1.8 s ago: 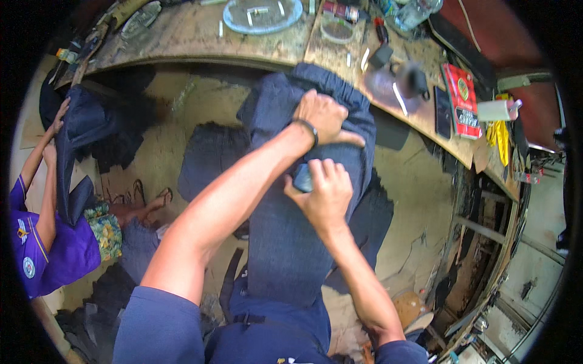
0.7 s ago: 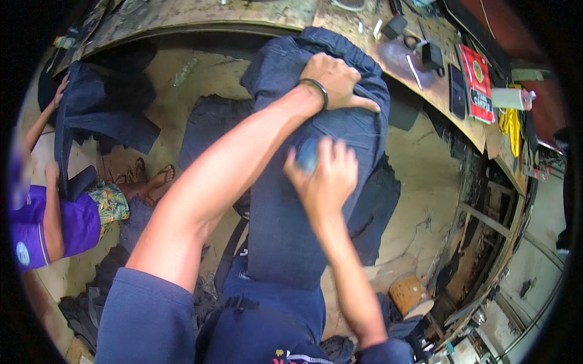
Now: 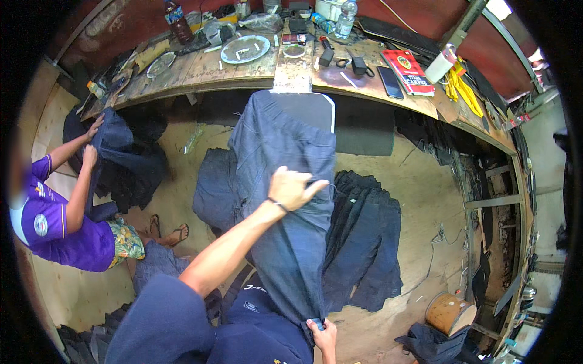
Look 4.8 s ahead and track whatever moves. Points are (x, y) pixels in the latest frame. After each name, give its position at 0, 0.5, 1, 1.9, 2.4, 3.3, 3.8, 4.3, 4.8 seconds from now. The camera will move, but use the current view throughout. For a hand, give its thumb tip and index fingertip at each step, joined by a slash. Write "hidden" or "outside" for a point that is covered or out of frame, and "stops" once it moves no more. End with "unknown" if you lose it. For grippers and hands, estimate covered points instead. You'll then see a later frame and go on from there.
blue sanding block: (318, 325) (324, 333) (315, 235) (323, 156) (318, 157) (273, 216) (279, 206) (285, 211) (290, 224)
dark blue jeans: (287, 209) (287, 233) (298, 219) (302, 178) (296, 176) (306, 172) stops
left hand: (326, 185)/(306, 185) (271, 202)/(256, 211) (269, 196)/(255, 196) (306, 135)/(296, 132) (296, 115)/(264, 91) (302, 94)/(279, 95) (302, 96)/(276, 99) (299, 94)/(273, 98) (297, 92)/(272, 98)
right hand: (306, 319)/(313, 319) (312, 325)/(328, 320) (300, 228)/(321, 198) (313, 143)/(332, 130) (310, 140)/(328, 129) (267, 219)/(276, 204) (275, 207)/(284, 191) (276, 206)/(288, 192) (284, 206)/(298, 196)

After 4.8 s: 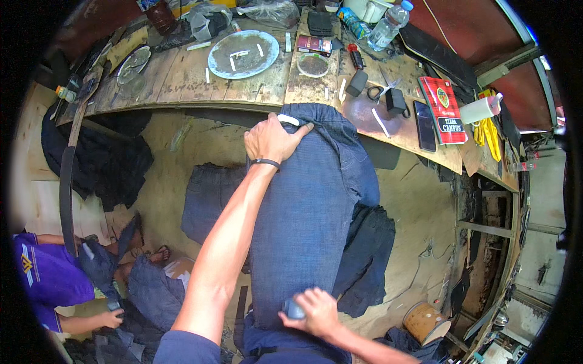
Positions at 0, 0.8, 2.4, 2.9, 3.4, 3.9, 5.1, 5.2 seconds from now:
blue sanding block: (294, 308) (302, 339) outside (410, 303) hidden hidden (319, 322) (319, 300)
dark blue jeans: (305, 214) (311, 210) outside (382, 310) (369, 255) stops
dark blue jeans: (210, 198) (210, 198) (210, 198) (210, 198) (227, 208) (223, 209) (298, 242) (293, 225)
left hand: (311, 128)/(276, 127) (316, 119)/(280, 110) outside (387, 318)/(394, 296) (239, 215)/(235, 206) (253, 253)/(250, 238) (327, 229)/(323, 181) (332, 187)/(328, 139)
right hand: (288, 284)/(303, 277) (289, 338)/(308, 323) outside (424, 294)/(435, 291) (323, 335)/(332, 330) (313, 337)/(325, 329) (306, 312)/(339, 287) (306, 290)/(342, 266)

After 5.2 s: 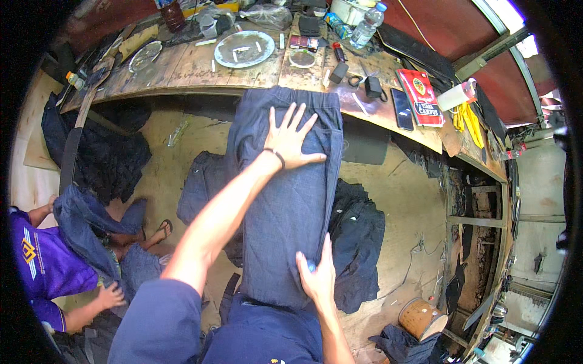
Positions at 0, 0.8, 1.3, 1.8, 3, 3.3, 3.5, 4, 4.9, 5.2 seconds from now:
blue sanding block: (311, 267) (318, 245) (277, 224) (265, 252) (282, 275) (274, 230) (275, 175) (291, 321) (322, 252) (318, 177)
dark blue jeans: (284, 200) (290, 195) (294, 179) (294, 177) (293, 181) (293, 170) (295, 176) (287, 204) (288, 236) (285, 209)
left hand: (319, 160)/(314, 118) (311, 141)/(301, 117) (328, 121)/(314, 98) (329, 116)/(314, 98) (328, 109)/(308, 91) (329, 111)/(309, 96) (328, 109)/(308, 92) (343, 122)/(326, 95) (260, 198)/(242, 193) (271, 186)/(247, 162)
right hand: (297, 254)/(331, 233) (306, 234)/(330, 225) (264, 233)/(277, 203) (261, 257)/(270, 244) (271, 278)/(284, 266) (262, 230)/(270, 210) (266, 176)/(279, 163) (278, 322)/(293, 323) (313, 233)/(334, 213) (297, 163)/(332, 136)

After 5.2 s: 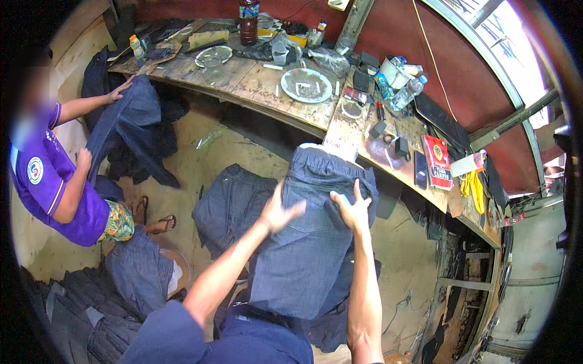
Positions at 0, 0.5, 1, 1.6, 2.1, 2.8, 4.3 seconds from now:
blue sanding block: (343, 211) (355, 245) (353, 200) (281, 275) (285, 289) (293, 286) (296, 261)
dark blue jeans: (308, 232) (312, 236) (312, 224) (315, 212) (316, 214) (319, 209) (319, 219)
left hand: (302, 209)/(283, 184) (287, 226)/(282, 201) (336, 195)/(322, 175) (344, 190)/(326, 176) (347, 179)/(330, 168) (346, 170)/(336, 136) (349, 162)/(333, 124)
right hand: (330, 195)/(361, 181) (355, 225)/(363, 215) (331, 199)/(354, 192) (271, 271)/(282, 260) (273, 296)/(288, 284) (290, 277)/(300, 269) (290, 254)/(304, 249)

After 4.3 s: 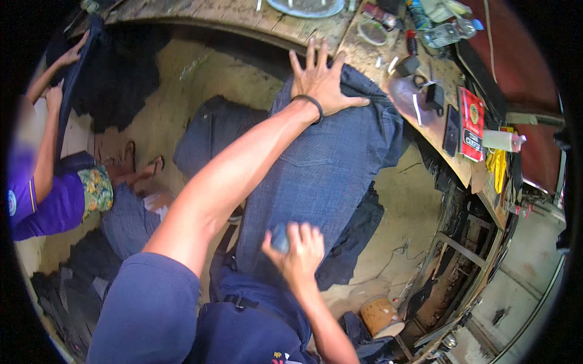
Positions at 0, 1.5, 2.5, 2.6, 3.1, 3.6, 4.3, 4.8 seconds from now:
blue sanding block: (281, 238) (293, 294) (326, 128) (315, 143) (287, 198) (264, 261) (297, 185) (283, 248)
dark blue jeans: (314, 177) (274, 248) (302, 169) (298, 170) (312, 166) (314, 174) (310, 167) (314, 170)
left hand: (363, 104)/(344, 49) (257, 225)/(261, 211) (381, 139)/(360, 109) (389, 133)/(366, 106) (384, 114)/(362, 102) (383, 109)/(365, 96) (367, 138)/(377, 87) (368, 138)/(375, 87)
right hand: (273, 227)/(291, 224) (292, 284)/(329, 263) (310, 138)/(336, 130) (299, 143)/(324, 138) (276, 198)/(301, 192) (251, 252)/(273, 245) (285, 191)/(306, 183) (270, 237)/(291, 229)

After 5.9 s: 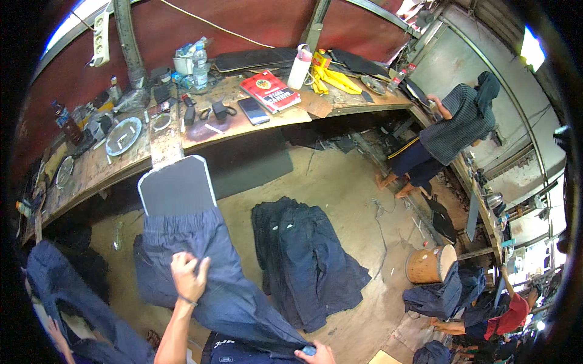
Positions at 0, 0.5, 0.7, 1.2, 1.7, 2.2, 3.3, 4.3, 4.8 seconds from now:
blue sanding block: (309, 350) (245, 292) (215, 232) (210, 187) (219, 191) (173, 220) (197, 302) (247, 243) (275, 286)
dark blue jeans: (214, 278) (212, 267) (203, 250) (203, 231) (192, 225) (194, 217) (192, 217) (201, 253) (227, 290)
left hand: (207, 264)/(197, 270) (181, 260)/(171, 261) (161, 212)/(156, 219) (192, 184)/(177, 185) (170, 171)/(150, 156) (181, 159)/(155, 159) (180, 156)/(157, 157) (162, 260)/(163, 269) (195, 266)/(182, 250)
right hand: (295, 351)/(310, 344) (228, 298)/(241, 260) (197, 234)/(217, 207) (200, 169)/(211, 164) (207, 171)/(221, 167) (166, 222)/(175, 199) (187, 308)/(187, 291) (230, 253)/(254, 245) (260, 299)/(277, 282)

